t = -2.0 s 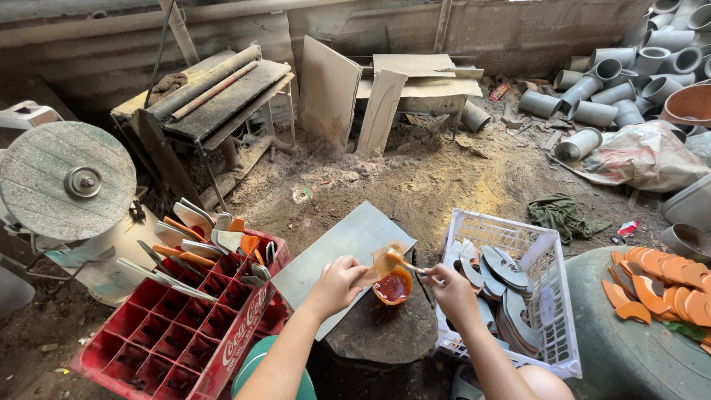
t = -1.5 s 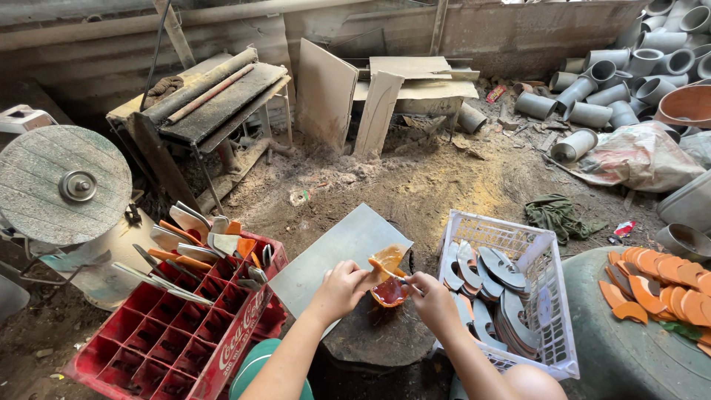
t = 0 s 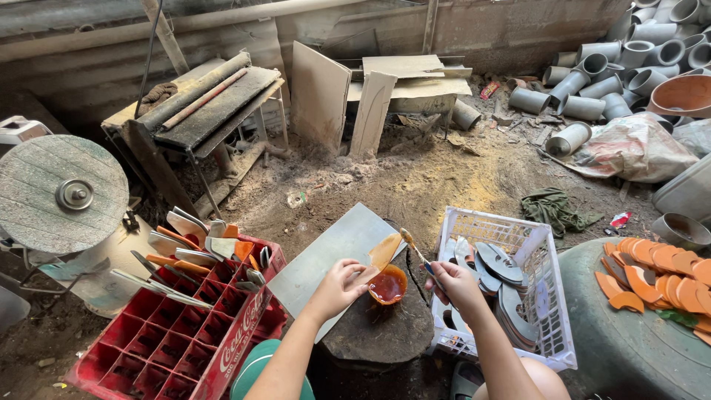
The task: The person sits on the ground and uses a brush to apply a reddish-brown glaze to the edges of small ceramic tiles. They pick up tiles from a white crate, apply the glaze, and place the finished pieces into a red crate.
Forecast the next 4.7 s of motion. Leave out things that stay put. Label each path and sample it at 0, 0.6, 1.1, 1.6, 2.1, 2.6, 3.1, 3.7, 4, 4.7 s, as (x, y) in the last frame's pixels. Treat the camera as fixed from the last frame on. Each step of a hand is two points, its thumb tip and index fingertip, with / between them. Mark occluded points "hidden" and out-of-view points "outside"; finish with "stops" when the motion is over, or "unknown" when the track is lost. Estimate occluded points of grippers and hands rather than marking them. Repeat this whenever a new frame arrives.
small glaze brush: (421, 257) (402, 255) (412, 255) (409, 263) (402, 263) (402, 268) (415, 257) (417, 250) (422, 247) (387, 281)
left hand: (367, 288)/(363, 269) (368, 289)/(369, 272) (361, 296)/(359, 275) (363, 293)/(362, 273) (366, 293)/(358, 275) (363, 294)/(359, 276) (364, 292)/(360, 275) (367, 287)/(361, 272) (366, 287)/(363, 271) (365, 281)/(347, 255)
right hand: (436, 264)/(427, 273) (413, 271)/(408, 273) (424, 269)/(417, 271) (414, 277)/(420, 271) (412, 274)/(416, 270) (413, 280)/(416, 274) (419, 270)/(424, 266) (425, 265)/(431, 259) (434, 265)/(436, 258) (400, 294)/(399, 289)

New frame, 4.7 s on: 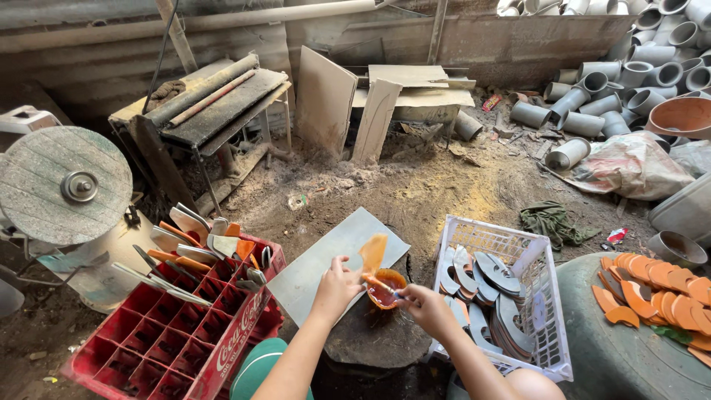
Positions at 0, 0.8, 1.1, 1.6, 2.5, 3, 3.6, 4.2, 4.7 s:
curved orange tile: (371, 257) (371, 255) (383, 270) (385, 279) (368, 250) (367, 255) (373, 261) (369, 251) (369, 248)
small glaze brush: (386, 288) (386, 280) (408, 267) (400, 273) (390, 279) (414, 262) (394, 268) (395, 270) (389, 268)
left hand: (364, 287)/(347, 260) (361, 289)/(345, 259) (362, 300)/(356, 261) (359, 306)/(357, 263) (360, 287)/(338, 251) (351, 269)/(358, 275) (354, 267)/(371, 279) (342, 262)/(363, 271) (343, 261)/(364, 270)
right hand: (398, 301)/(398, 295) (395, 297)/(397, 290) (415, 280)/(417, 272) (414, 286)/(414, 276) (403, 295)/(399, 297) (422, 279)/(419, 278) (398, 286)/(400, 281) stops

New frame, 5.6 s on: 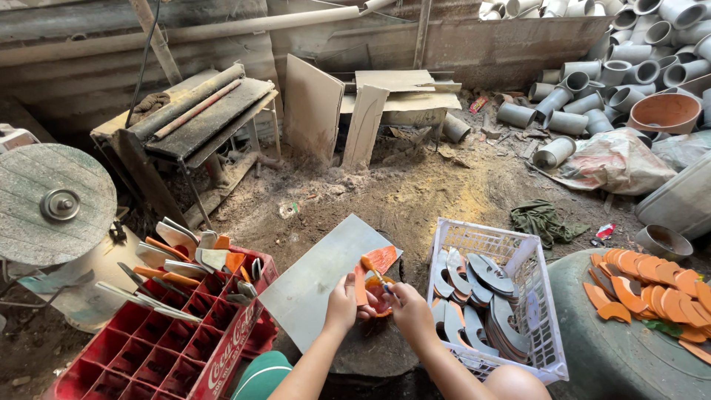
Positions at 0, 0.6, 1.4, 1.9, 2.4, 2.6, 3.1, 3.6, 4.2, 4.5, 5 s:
curved orange tile: (370, 264) (366, 266) (358, 256) (365, 260) (365, 264) (360, 261) (358, 257) (358, 253) (363, 256) (363, 250) (402, 244)
small glaze brush: (381, 279) (387, 277) (381, 275) (391, 271) (373, 282) (393, 266) (379, 277) (380, 272) (378, 268) (403, 266) (433, 249)
left hand: (348, 272)/(363, 281) (340, 271)/(357, 283) (328, 268)/(353, 280) (340, 271)/(357, 279) (333, 270)/(360, 292) (325, 270)/(353, 284) (324, 268)/(349, 281) (326, 267)/(351, 279) (338, 268)/(358, 279) (351, 275)/(361, 268) (380, 303)/(370, 270)
right hand: (385, 295)/(390, 289) (393, 290)/(395, 284) (390, 292)/(392, 286) (395, 286)/(394, 280) (378, 298)/(382, 292) (399, 284)/(394, 281) (389, 295)/(388, 291) (391, 292)/(389, 290) (389, 285)/(385, 285) (387, 287)/(387, 288) (425, 270)/(434, 278)

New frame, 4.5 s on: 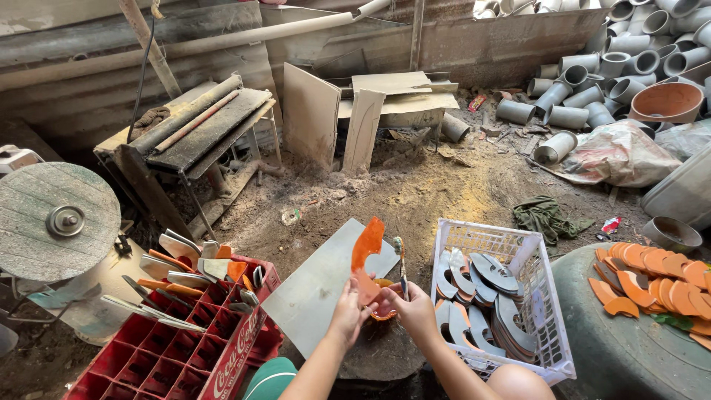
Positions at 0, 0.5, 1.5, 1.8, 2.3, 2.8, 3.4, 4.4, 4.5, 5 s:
curved orange tile: (362, 253) (400, 246) (394, 295) (363, 284) (361, 281) (372, 283) (362, 279) stops
small glaze brush: (402, 268) (432, 250) (418, 254) (401, 297) (403, 288) (381, 303) (404, 287) (405, 299) (405, 281) (405, 284)
left hand: (351, 279)/(361, 272) (380, 306)/(369, 273) (366, 322)/(373, 300) (346, 311)/(347, 296) (349, 310)/(346, 297) (350, 312)/(353, 295) (346, 311)/(346, 293) stops
right hand: (386, 290)/(387, 291) (424, 271)/(434, 279) (415, 276)/(425, 289) (411, 311)/(413, 303) (411, 306)/(411, 292) (403, 308)/(400, 300) (420, 297)/(419, 291) (417, 303)/(416, 295) (416, 294)/(416, 286) (413, 297)/(415, 290)

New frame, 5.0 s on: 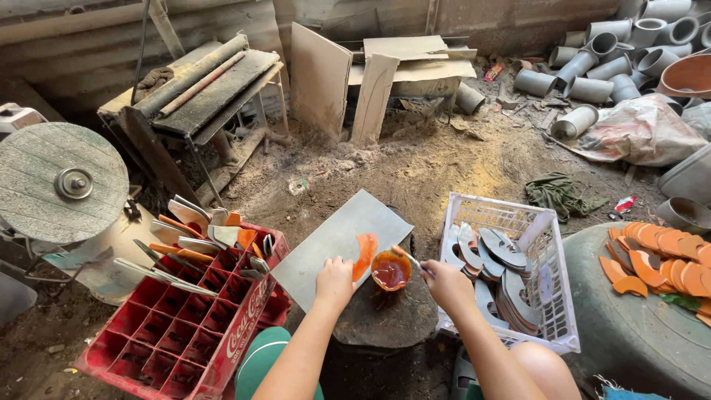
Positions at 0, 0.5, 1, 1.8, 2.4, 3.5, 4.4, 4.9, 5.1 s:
curved orange tile: (366, 254) (374, 255) (380, 261) (382, 264) (385, 265) (388, 268) (378, 260) (381, 258) (384, 263)
small glaze brush: (412, 260) (398, 272) (414, 256) (409, 264) (415, 260) (412, 258) (399, 269) (412, 260) (418, 253)
left hand: (352, 285)/(348, 270) (354, 284)/(356, 268) (356, 284)/(361, 269) stops

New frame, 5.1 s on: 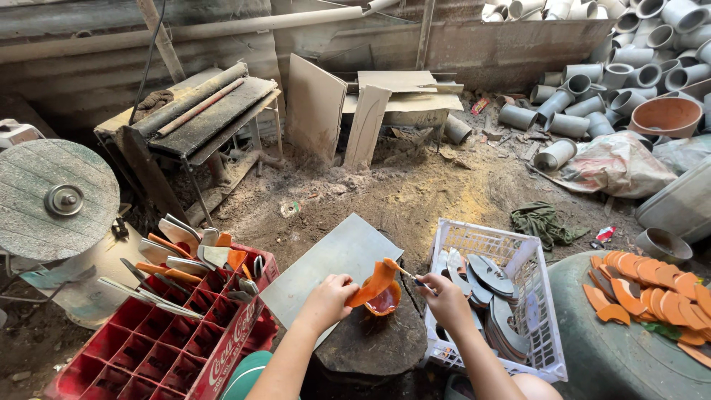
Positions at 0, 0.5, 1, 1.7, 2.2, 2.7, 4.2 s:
curved orange tile: (375, 284) (374, 281) (378, 289) (374, 299) (372, 283) (347, 274) (352, 293)
small glaze brush: (409, 274) (414, 269) (393, 296) (400, 288) (397, 283) (406, 258) (397, 283)
left hand: (346, 306)/(356, 290) (345, 303)/(354, 289) (346, 307)/(354, 295) (345, 305)/(353, 299) (344, 303)/(351, 289) (336, 281)/(354, 272) (342, 293)/(358, 288)
right hand: (418, 287)/(421, 278) (422, 285)/(423, 277) (411, 301)/(409, 294) (417, 293)/(417, 286) (411, 298)/(411, 294) (412, 279)/(412, 270) (409, 294)/(408, 290)

